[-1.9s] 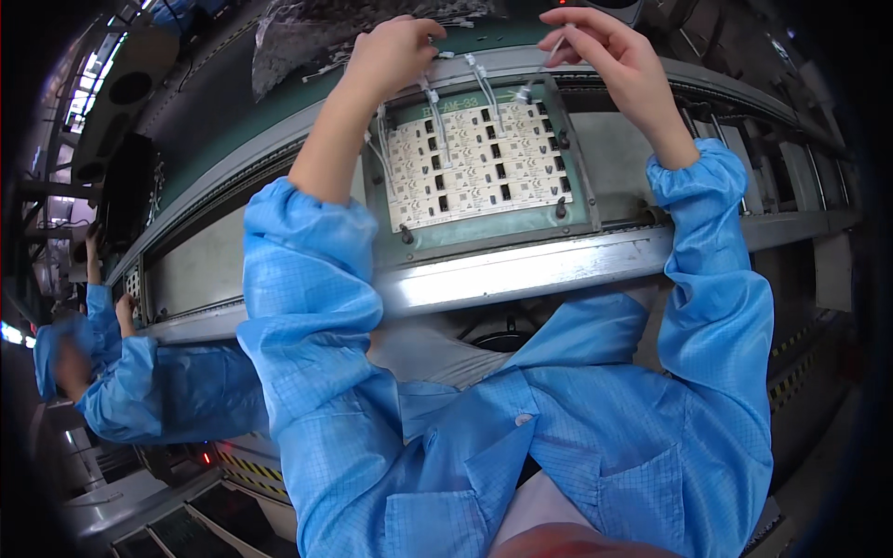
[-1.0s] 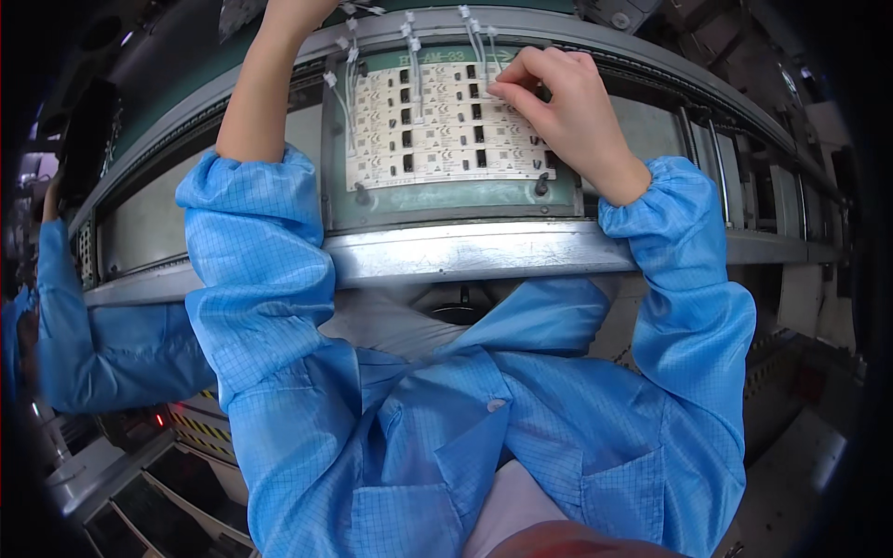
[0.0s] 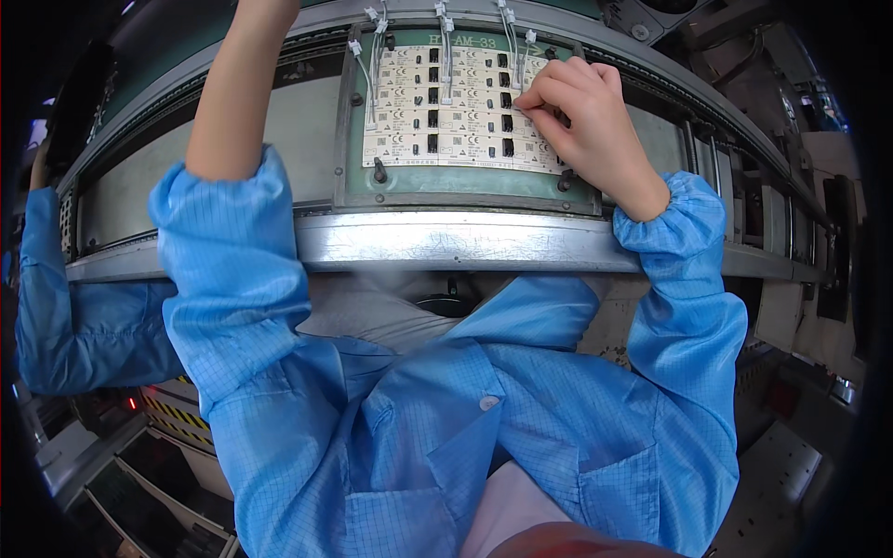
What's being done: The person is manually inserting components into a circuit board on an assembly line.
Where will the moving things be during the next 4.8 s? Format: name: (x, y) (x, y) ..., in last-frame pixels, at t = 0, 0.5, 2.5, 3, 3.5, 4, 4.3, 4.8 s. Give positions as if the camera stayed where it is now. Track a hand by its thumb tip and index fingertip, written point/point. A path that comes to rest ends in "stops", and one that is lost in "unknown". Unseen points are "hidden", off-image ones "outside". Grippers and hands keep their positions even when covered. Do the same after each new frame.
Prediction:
short white connector cable: hidden outside (376, 106) (375, 105) (373, 105) hidden hidden hidden
short white connector cable: hidden hidden (503, 67) (496, 75) (502, 78) (504, 59) (493, 25) (509, 33)
left hand: outside (305, 45)/(312, 30) (357, 162)/(367, 157) (364, 162)/(372, 151) (347, 173)/(363, 158) (474, 122)/(471, 94) (463, 61)/(457, 52) (490, 43)/(488, 38)
right hand: (533, 108)/(530, 106) (512, 55)/(503, 45) (512, 43)/(518, 20) (502, 50)/(505, 23) (529, 53)/(516, 11) (555, 61)/(535, 18) (512, 41)/outside (507, 56)/(504, 46)

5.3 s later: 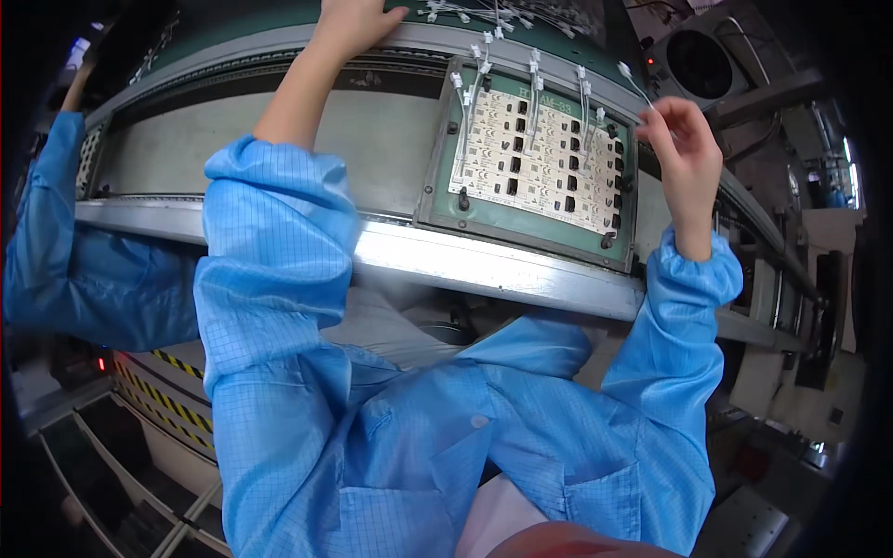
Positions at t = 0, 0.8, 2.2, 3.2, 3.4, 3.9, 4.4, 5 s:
short white connector cable: (640, 92) (601, 155) hidden hidden hidden hidden hidden hidden
left hand: (402, 8)/outside outside (580, 161)/(576, 152) (543, 191)/(549, 187) (546, 193)/(554, 186) (534, 166)/(535, 164) (525, 169)/(528, 165) (512, 198)/(512, 188)
right hand: (645, 114)/(645, 108) (605, 195)/(605, 182) (614, 194)/(604, 182) (558, 35)/(547, 14) (539, 29)/(531, 12) (531, 28)/(534, 14) outside (666, 88)/(640, 71)

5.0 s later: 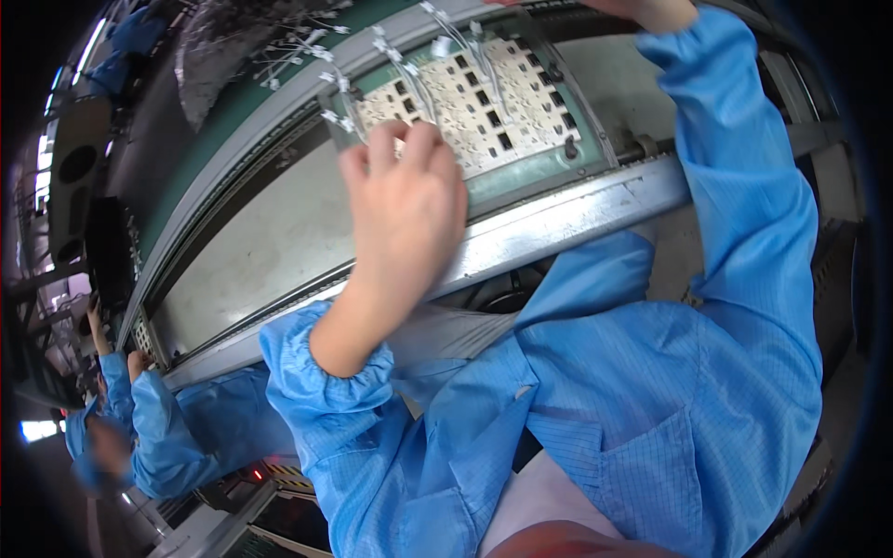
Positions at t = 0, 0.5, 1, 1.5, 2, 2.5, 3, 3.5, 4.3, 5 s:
short white connector cable: (470, 25) (500, 18) (507, 10) (507, 75) (515, 83) (503, 79) (503, 90) (500, 94) (489, 107) (489, 107)
short white connector cable: hidden hidden hidden hidden hidden hidden (438, 71) (439, 111) (425, 114) (431, 118)
left hand: (438, 178)/(430, 170) (256, 97)/(257, 82) (265, 92)/(267, 81) (224, 72)/(227, 68) (212, 65)/(219, 57) (232, 47)/(231, 49) (455, 117)/(449, 103) (445, 154)/(444, 144) (425, 160)/(423, 156) (433, 172)/(436, 165)
right hand: outside (539, 6)/(514, 8) (543, 35)/(536, 32) (534, 110)/(527, 104) (539, 126)/(537, 123) (539, 121)/(533, 117) (539, 131)/(534, 126) (555, 134)/(530, 129) (549, 124)/(544, 119) outside

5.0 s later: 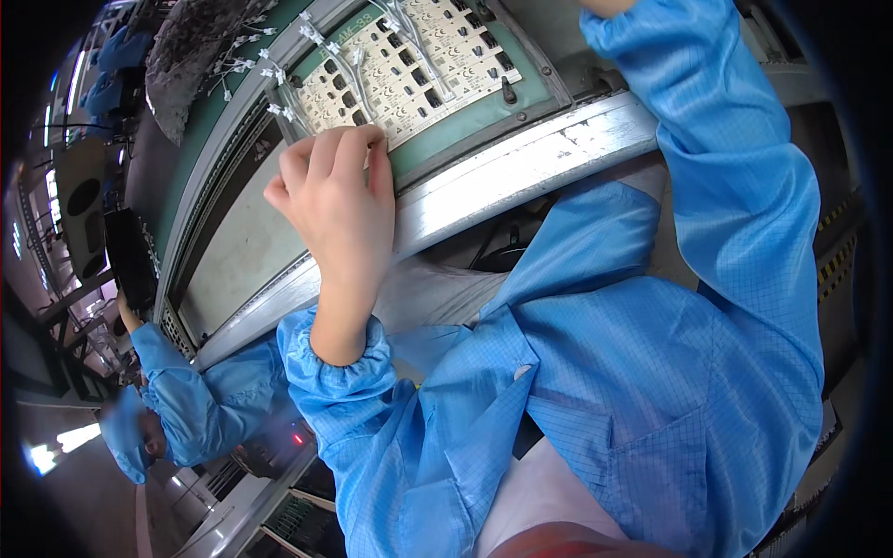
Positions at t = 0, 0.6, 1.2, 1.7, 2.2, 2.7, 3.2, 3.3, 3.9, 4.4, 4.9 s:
short white connector cable: (364, 92) (362, 92) (361, 95) (365, 90) (377, 73) (376, 74) (376, 84) (376, 85) stops
left hand: (378, 145)/(377, 138) (377, 154)/(378, 136) (380, 149)/(378, 132) (377, 145)/(375, 131) (380, 128)/(376, 116) (369, 127)/(368, 121) (380, 128)/(370, 125) (379, 129)/(368, 122) (377, 133)/(371, 127) (395, 149)/(393, 138) outside
right hand: outside outside outside (431, 4)/outside (450, 3)/outside (443, 1)/outside outside outside outside outside outside

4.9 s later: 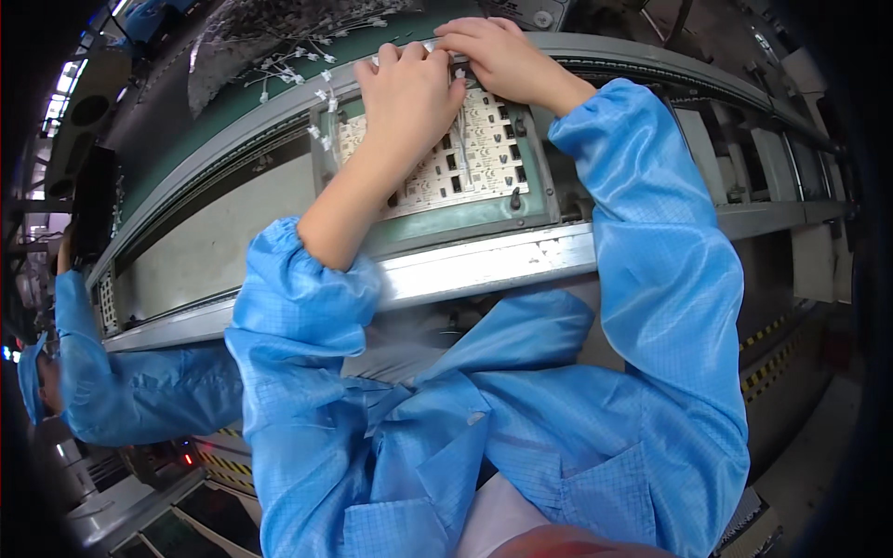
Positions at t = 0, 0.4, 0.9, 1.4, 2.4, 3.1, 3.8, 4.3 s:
short white connector cable: hidden (465, 64) (475, 65) (471, 65) (481, 68) (481, 69) (488, 65) (512, 61)
short white connector cable: hidden hidden hidden hidden hidden (441, 71) (338, 79) hidden
left hand: (449, 82)/(433, 64) (459, 76)/(447, 56) (455, 83)/(457, 71) (446, 82)/(449, 75) (464, 79)/(460, 76) (413, 77)/(426, 71) (338, 83)/(318, 87) (391, 91)/(406, 73)
right hand: (463, 49)/(442, 40) (460, 55)/(433, 48) (487, 55)/(483, 51) (491, 62)/(488, 54) (491, 62)/(483, 55) (496, 63)/(488, 59) (490, 52)/(485, 49) (521, 44)/(516, 42)

